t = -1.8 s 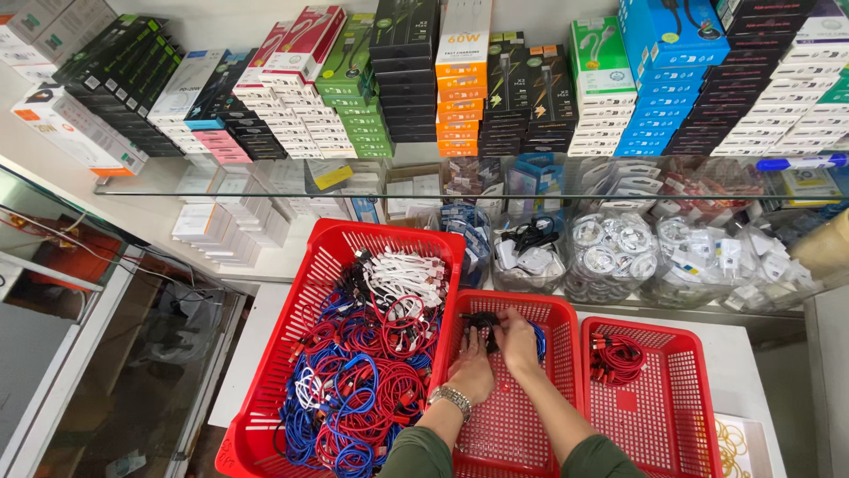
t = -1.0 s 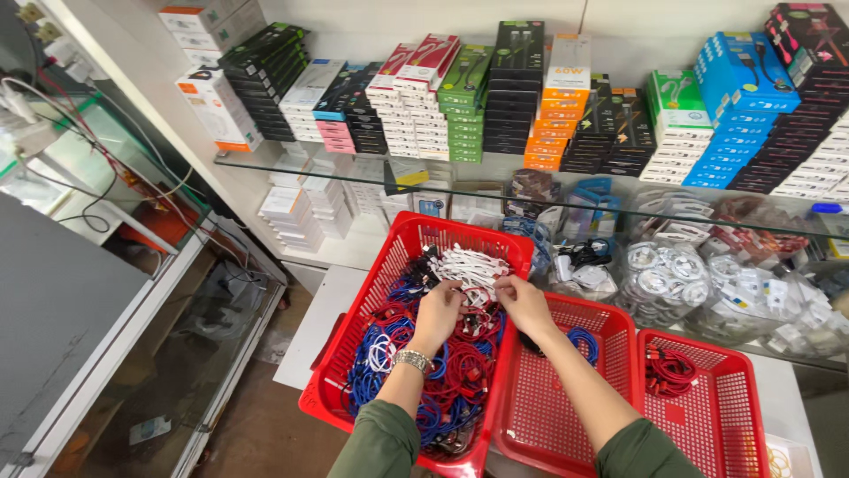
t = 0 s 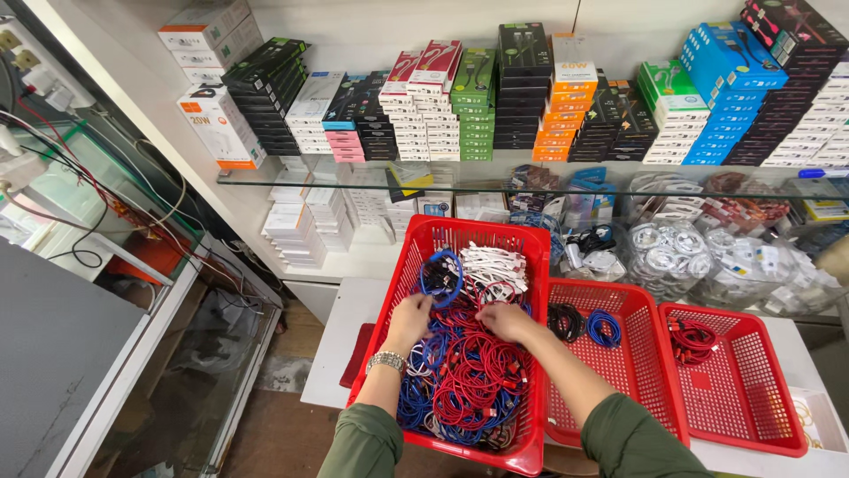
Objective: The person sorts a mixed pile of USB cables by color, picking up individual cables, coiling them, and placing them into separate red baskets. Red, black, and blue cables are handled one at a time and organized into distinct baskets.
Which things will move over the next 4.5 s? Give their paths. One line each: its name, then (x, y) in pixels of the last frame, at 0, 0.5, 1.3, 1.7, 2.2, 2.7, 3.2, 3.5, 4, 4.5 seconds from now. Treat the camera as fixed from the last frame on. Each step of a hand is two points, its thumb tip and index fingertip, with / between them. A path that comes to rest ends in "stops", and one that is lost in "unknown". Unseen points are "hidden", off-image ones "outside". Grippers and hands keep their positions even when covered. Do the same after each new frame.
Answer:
red USB cable: (464, 317) (500, 276) (515, 229) (564, 220) (524, 237) (595, 189) (606, 200) (551, 236) (577, 315) (579, 317)
left hand: (430, 298)/(431, 308) (494, 304)/(485, 271) (430, 279)/(431, 271) (493, 286)/(493, 291) (521, 216)/(528, 208) (499, 293)/(506, 295) (473, 301)/(444, 263) (553, 279)/(544, 269) (481, 267)/(491, 252) (548, 304)/(555, 299)
right hand: (482, 319)/(478, 316) (498, 250)/(489, 247) (537, 201)/(522, 196) (584, 192)/(567, 185) (498, 267)/(499, 273) (566, 190)/(562, 215) (572, 212)/(565, 231) (536, 257)/(530, 252) (596, 306)/(585, 298) (547, 259)/(544, 267)

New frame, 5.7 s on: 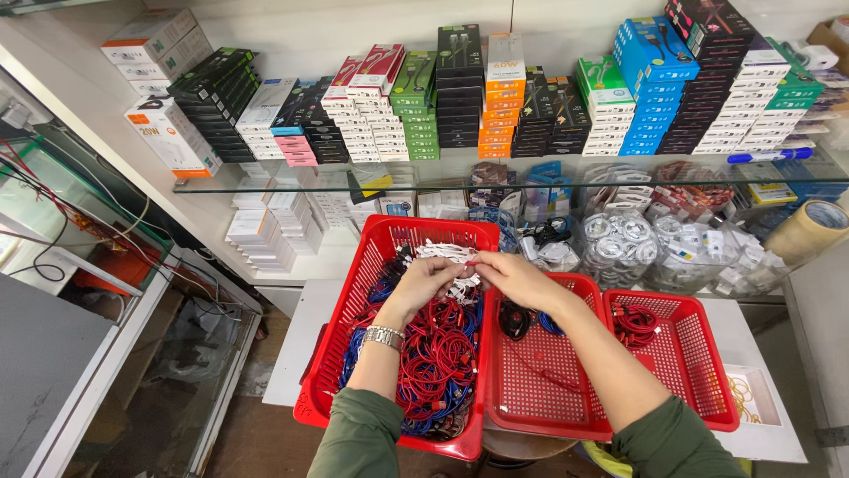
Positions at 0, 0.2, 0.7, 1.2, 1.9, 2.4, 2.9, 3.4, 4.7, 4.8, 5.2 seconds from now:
red USB cable: (511, 325) (516, 293) (497, 289) (453, 312) (445, 299) (453, 296) (466, 302) (430, 275) (472, 283) (474, 288) (417, 268)
left hand: (458, 269)/(465, 277) (438, 277)/(446, 290) (451, 290)/(458, 308) (443, 256)/(443, 262) (409, 237)/(415, 225) (448, 284)/(465, 306) (463, 304)/(455, 326) (455, 279)/(445, 282) (462, 284)/(462, 305) (454, 275)/(461, 292) (435, 266)/(434, 269)
right hand: (485, 269)/(480, 266) (529, 233)/(522, 225) (496, 232)/(493, 234) (451, 322)/(446, 332) (467, 310)/(453, 320) (488, 284)/(480, 282) (486, 296)/(485, 294) (468, 322)/(462, 317) (498, 258)/(499, 256) (486, 284)/(479, 282) (448, 298)/(443, 292)

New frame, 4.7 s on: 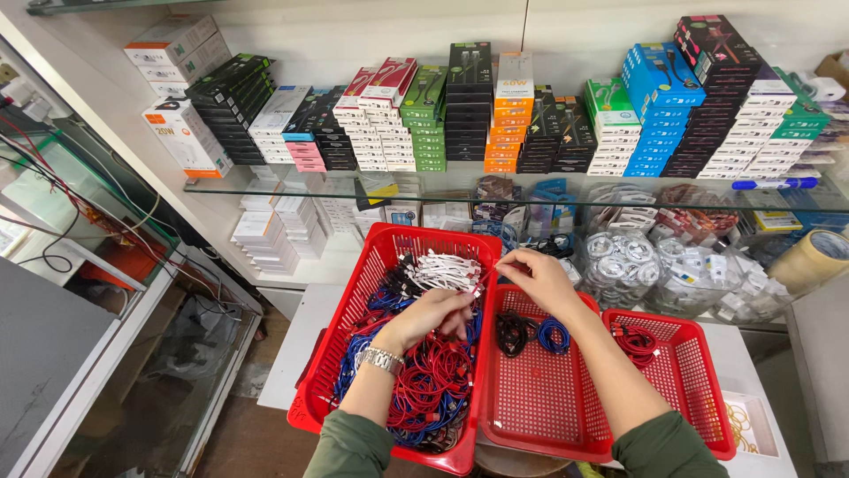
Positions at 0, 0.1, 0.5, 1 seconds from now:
red USB cable: (474, 295) (475, 300) (420, 277) (468, 313)
left hand: (464, 295)/(463, 316) (457, 286)/(463, 303) (437, 276)/(437, 278) (463, 292)/(472, 317)
right hand: (502, 271)/(502, 269) (488, 296)/(481, 294) (449, 309)/(444, 301) (466, 320)/(457, 299)

